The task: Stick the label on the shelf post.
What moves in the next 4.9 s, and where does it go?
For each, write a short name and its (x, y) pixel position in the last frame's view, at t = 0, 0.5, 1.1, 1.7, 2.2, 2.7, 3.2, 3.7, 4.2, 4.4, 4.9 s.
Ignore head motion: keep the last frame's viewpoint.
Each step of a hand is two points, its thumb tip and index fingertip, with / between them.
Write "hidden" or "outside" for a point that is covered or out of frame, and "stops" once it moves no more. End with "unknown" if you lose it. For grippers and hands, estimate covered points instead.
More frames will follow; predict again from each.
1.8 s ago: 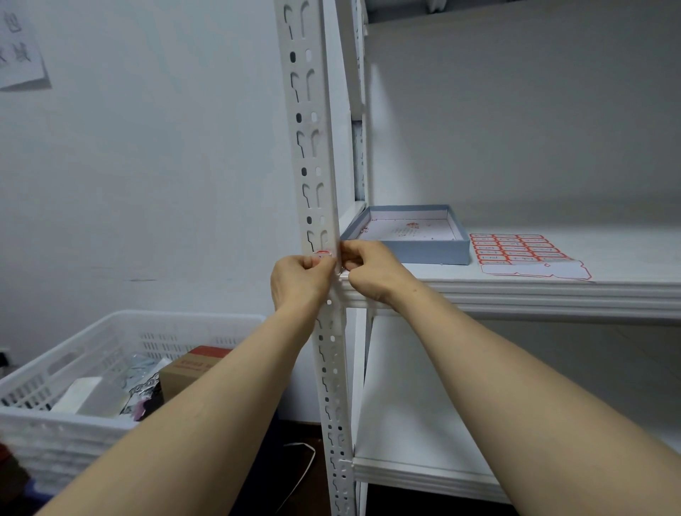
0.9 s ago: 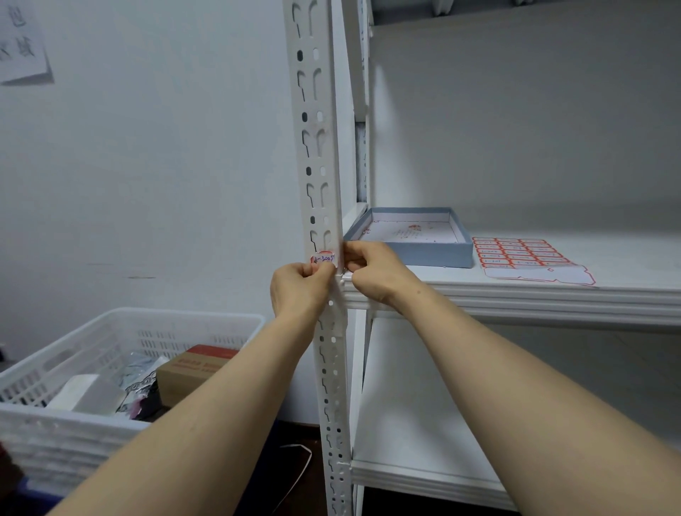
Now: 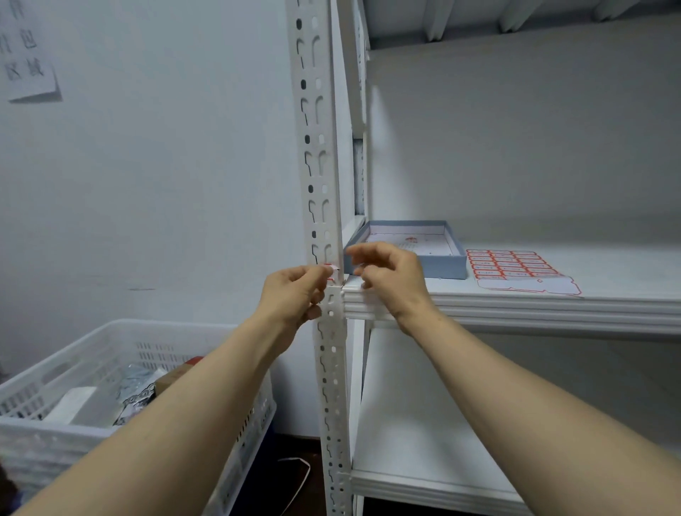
right hand: (366, 276)/(349, 254) (346, 268)/(342, 267) (355, 259)/(348, 260) (346, 263)/(341, 271) (344, 267)/(339, 267) (345, 269)/(338, 270) (344, 266)/(339, 266) (350, 264)/(345, 258) (349, 263)/(345, 261) (349, 264)/(345, 262) (359, 258)/(355, 257)

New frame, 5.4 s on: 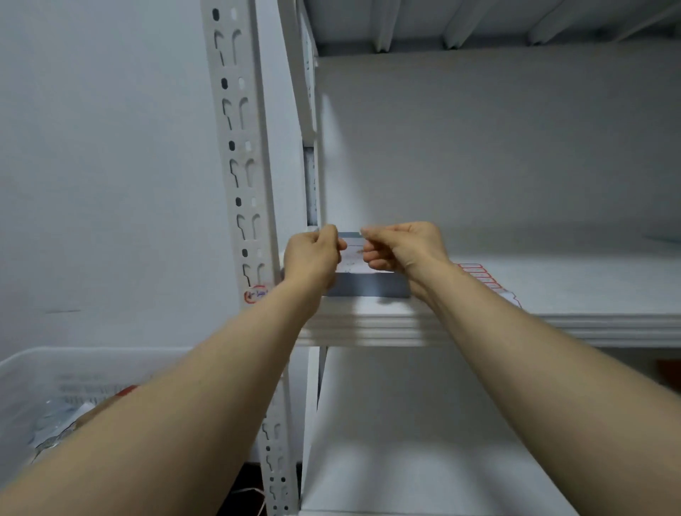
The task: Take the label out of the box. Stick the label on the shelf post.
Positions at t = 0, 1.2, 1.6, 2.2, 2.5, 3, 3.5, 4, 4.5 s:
left hand: (328, 236)/(346, 250) (360, 245)/(359, 241) (359, 231)/(354, 239) (339, 234)/(351, 218) (338, 218)/(342, 205) (237, 269)/(221, 247) (266, 281)/(268, 284) stops
right hand: (363, 232)/(368, 240) (370, 245)/(372, 233) (373, 219)/(380, 238) (368, 251)/(372, 248) (361, 226)/(350, 226) (299, 267)/(289, 243) (268, 257)/(265, 256) (267, 256)/(267, 251) (267, 256)/(268, 249)

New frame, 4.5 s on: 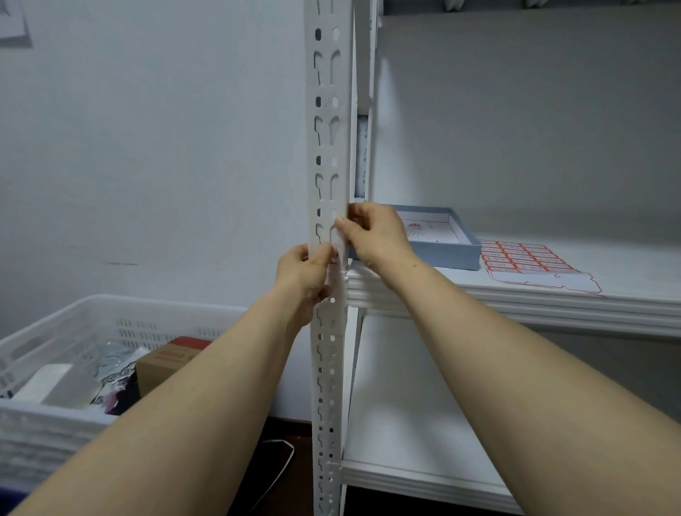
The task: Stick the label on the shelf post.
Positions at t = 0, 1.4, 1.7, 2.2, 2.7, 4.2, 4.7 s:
left hand: (332, 247)/(335, 250) (332, 246)/(337, 246) (330, 252)/(335, 247) (331, 247)/(309, 229) (335, 246)/(329, 251) (325, 235)/(316, 237) (316, 233)/(313, 238)

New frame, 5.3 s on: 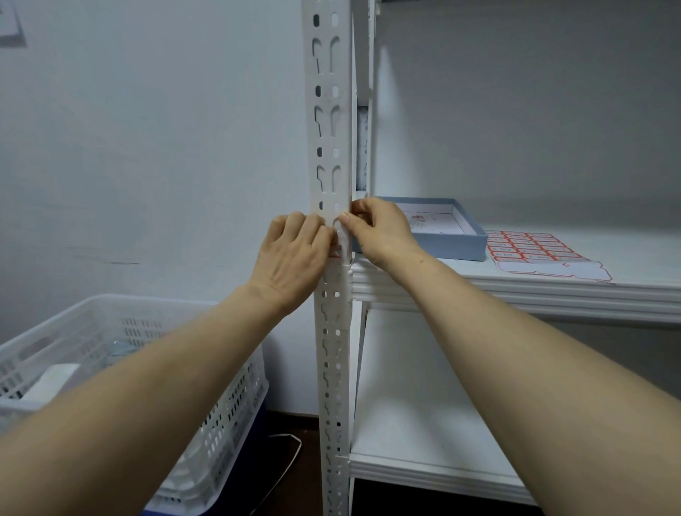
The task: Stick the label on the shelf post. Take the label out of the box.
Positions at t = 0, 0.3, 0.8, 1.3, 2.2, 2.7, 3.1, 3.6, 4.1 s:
tiny red and white label scrap: hidden hidden hidden hidden hidden (339, 218) (416, 209) (446, 188) hidden
left hand: (316, 235)/(318, 234) (321, 235)/(318, 237) (329, 230)/(320, 226) (327, 226)/(322, 233) (314, 244)/(317, 246) (336, 214)/(347, 226) (414, 208)/(415, 218) (443, 186)/(436, 194) (426, 185)/(432, 188)
right hand: (342, 210)/(343, 210) (341, 210)/(345, 208) (340, 209)/(346, 206) (341, 210)/(345, 207) (369, 222)/(365, 210) (367, 238)/(359, 220) (418, 216)/(415, 198) (445, 192)/(449, 192) (443, 201)/(437, 193)

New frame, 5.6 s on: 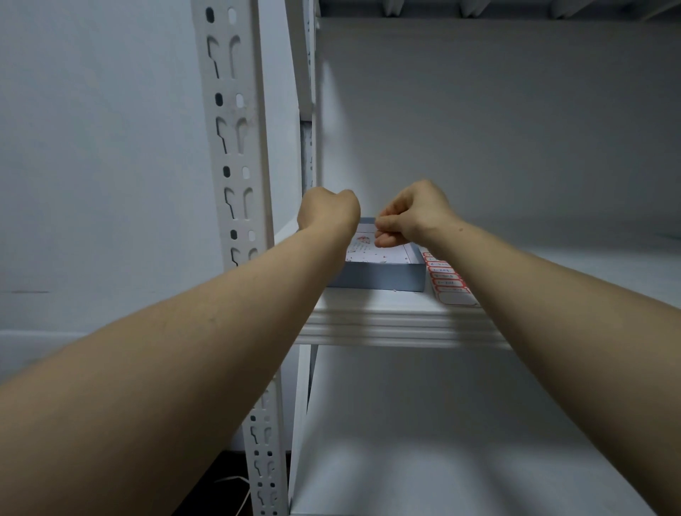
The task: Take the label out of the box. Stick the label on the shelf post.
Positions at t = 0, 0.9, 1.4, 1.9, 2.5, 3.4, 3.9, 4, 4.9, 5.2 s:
red-bordered white label: hidden hidden (229, 293) hidden hidden hidden hidden hidden (245, 285) (245, 285)
tiny red and white label scrap: hidden hidden hidden hidden hidden hidden hidden hidden (261, 261) (316, 236)
left hand: (342, 203)/(342, 206) (246, 215)/(258, 207) (217, 281)/(245, 287) (217, 283)/(248, 298) (215, 286)/(226, 300) (212, 293)/(246, 284) (215, 294)/(238, 294) (216, 295)/(224, 304) (206, 287)/(226, 307) (303, 244)/(296, 218)
right hand: (383, 226)/(382, 229) (326, 222)/(317, 214) (248, 283)/(250, 273) (254, 264)/(254, 280) (242, 260)/(247, 277) (249, 276)/(246, 276) (242, 268)/(250, 282) (233, 269)/(246, 280) (269, 247)/(276, 256) (336, 230)/(314, 239)

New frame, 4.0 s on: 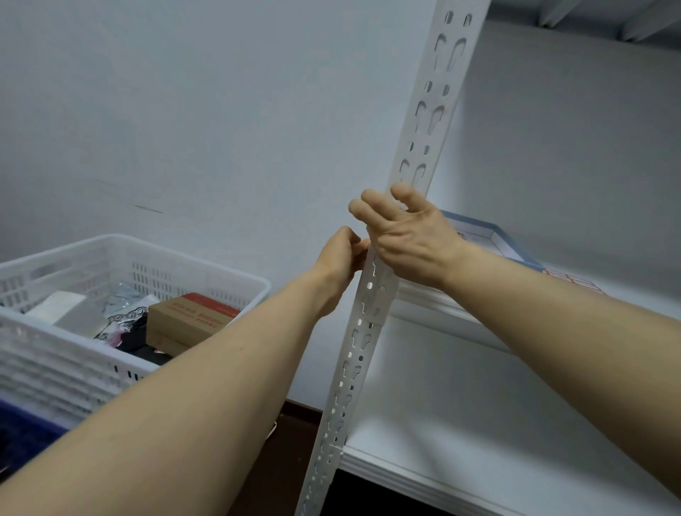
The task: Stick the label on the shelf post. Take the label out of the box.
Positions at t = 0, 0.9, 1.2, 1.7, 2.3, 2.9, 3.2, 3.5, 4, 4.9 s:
tiny red and white label scrap: hidden (415, 226) (471, 217) (548, 206) hidden hidden hidden hidden hidden hidden
left hand: (356, 246)/(366, 254) (366, 236)/(374, 256) (469, 220)/(462, 197) (543, 206)/(554, 215) (530, 217)/(507, 233) (494, 232)/(487, 233) (495, 226)/(492, 234) (449, 245)/(457, 228) (393, 232)/(392, 235) (396, 236)/(402, 240)
right hand: (387, 227)/(388, 240) (430, 216)/(426, 225) (487, 216)/(473, 219) (546, 216)/(538, 215) (548, 231)/(530, 217) (532, 236)/(514, 221) (536, 238)/(511, 224) (485, 228)/(470, 224) (410, 213)/(402, 218) (413, 216)/(405, 215)

